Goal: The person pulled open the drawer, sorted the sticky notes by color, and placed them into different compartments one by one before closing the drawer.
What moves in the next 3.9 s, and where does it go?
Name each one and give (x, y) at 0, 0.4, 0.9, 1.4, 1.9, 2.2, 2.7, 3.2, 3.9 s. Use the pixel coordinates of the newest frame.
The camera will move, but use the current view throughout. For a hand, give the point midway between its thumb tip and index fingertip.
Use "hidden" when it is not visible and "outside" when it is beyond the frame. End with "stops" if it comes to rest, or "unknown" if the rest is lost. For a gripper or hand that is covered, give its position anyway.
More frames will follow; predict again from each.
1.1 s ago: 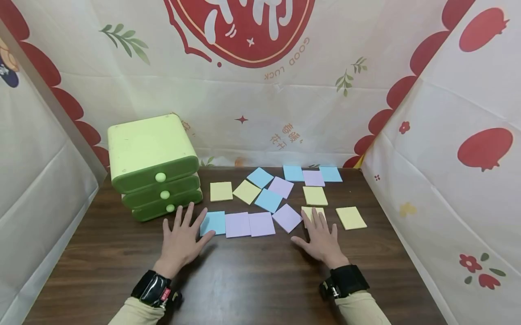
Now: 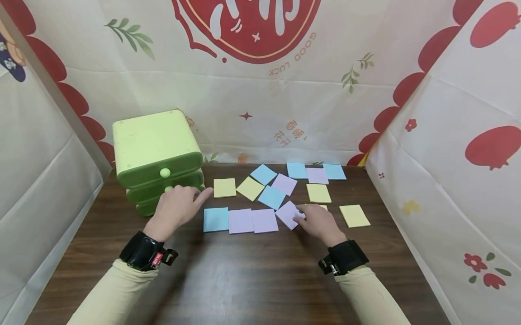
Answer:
dark green drawer with round knob: (161, 171) (161, 171) (161, 171) (161, 171) (162, 170) (169, 170) (175, 171) (179, 171) (179, 172)
left hand: (211, 201) (199, 179) (170, 157) (125, 150) (133, 157) (138, 162) (141, 164) stops
right hand: (304, 213) (291, 209) (268, 211) (255, 214) (243, 214) (240, 214) (231, 213) (204, 188) (193, 180)

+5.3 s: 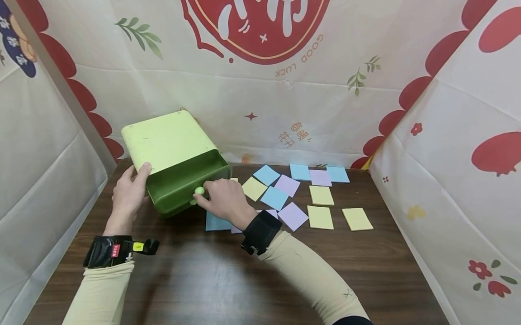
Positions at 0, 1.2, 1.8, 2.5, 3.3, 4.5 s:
blue sticky note pad: (217, 221) (217, 221) (216, 219) (216, 224) (219, 223) (244, 204)
left hand: (148, 162) (148, 161) (148, 162) (148, 162) (154, 157) (167, 164)
right hand: (212, 197) (232, 220) (228, 216) (225, 222) (226, 214) (254, 194)

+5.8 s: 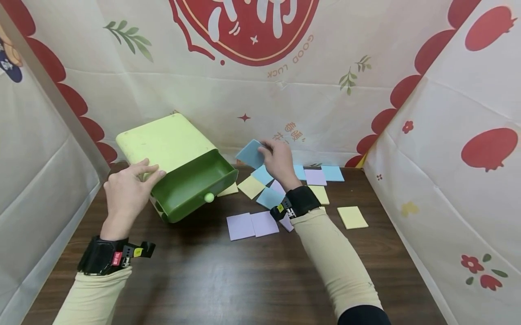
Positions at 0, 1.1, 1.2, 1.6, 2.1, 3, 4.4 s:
blue sticky note pad: (252, 154) (173, 190) (172, 192) (172, 196) (172, 198) (168, 192) (180, 195)
right hand: (266, 145) (184, 184) (183, 187) (186, 194) (185, 197) (183, 190) (206, 170)

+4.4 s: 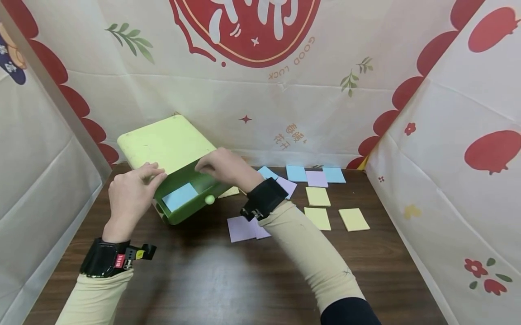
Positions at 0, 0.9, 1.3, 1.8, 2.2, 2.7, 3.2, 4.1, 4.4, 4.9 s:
blue sticky note pad: (271, 201) (271, 201) (267, 200) (268, 200) (269, 204) (270, 206) (272, 207) (274, 205) (275, 200) (269, 184)
right hand: (206, 172) (270, 192) (276, 196) (278, 199) (279, 202) (280, 204) (282, 200) (283, 193) (283, 188) (277, 172)

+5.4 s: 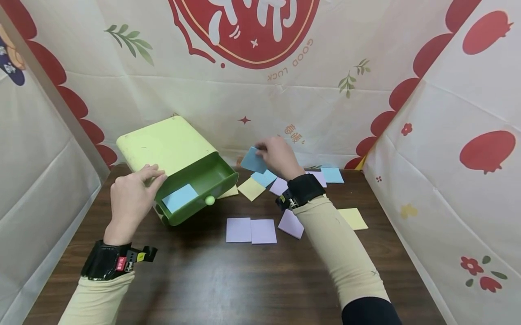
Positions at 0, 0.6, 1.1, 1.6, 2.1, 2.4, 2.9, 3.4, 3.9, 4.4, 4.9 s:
blue sticky note pad: (255, 161) (226, 151) (206, 171) (206, 183) (203, 184) (202, 186) (203, 186) (207, 182) stops
right hand: (263, 150) (237, 142) (214, 160) (212, 177) (208, 177) (214, 177) (216, 171) (228, 165) (261, 170) (273, 187) (274, 189)

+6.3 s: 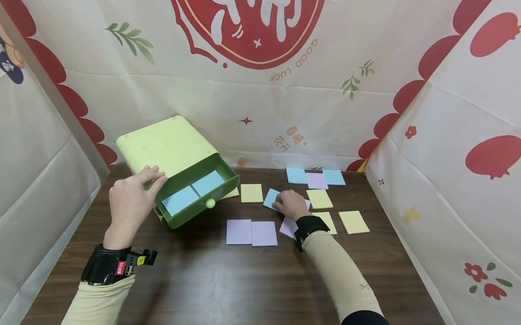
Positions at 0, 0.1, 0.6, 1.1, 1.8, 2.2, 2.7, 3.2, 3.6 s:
blue sticky note pad: (273, 200) (272, 199) (271, 199) (271, 205) (274, 207) (274, 203) (270, 186) (263, 182) (258, 171)
right hand: (283, 204) (282, 202) (279, 197) (278, 202) (277, 196) (278, 192) (275, 176) (269, 172) (265, 161)

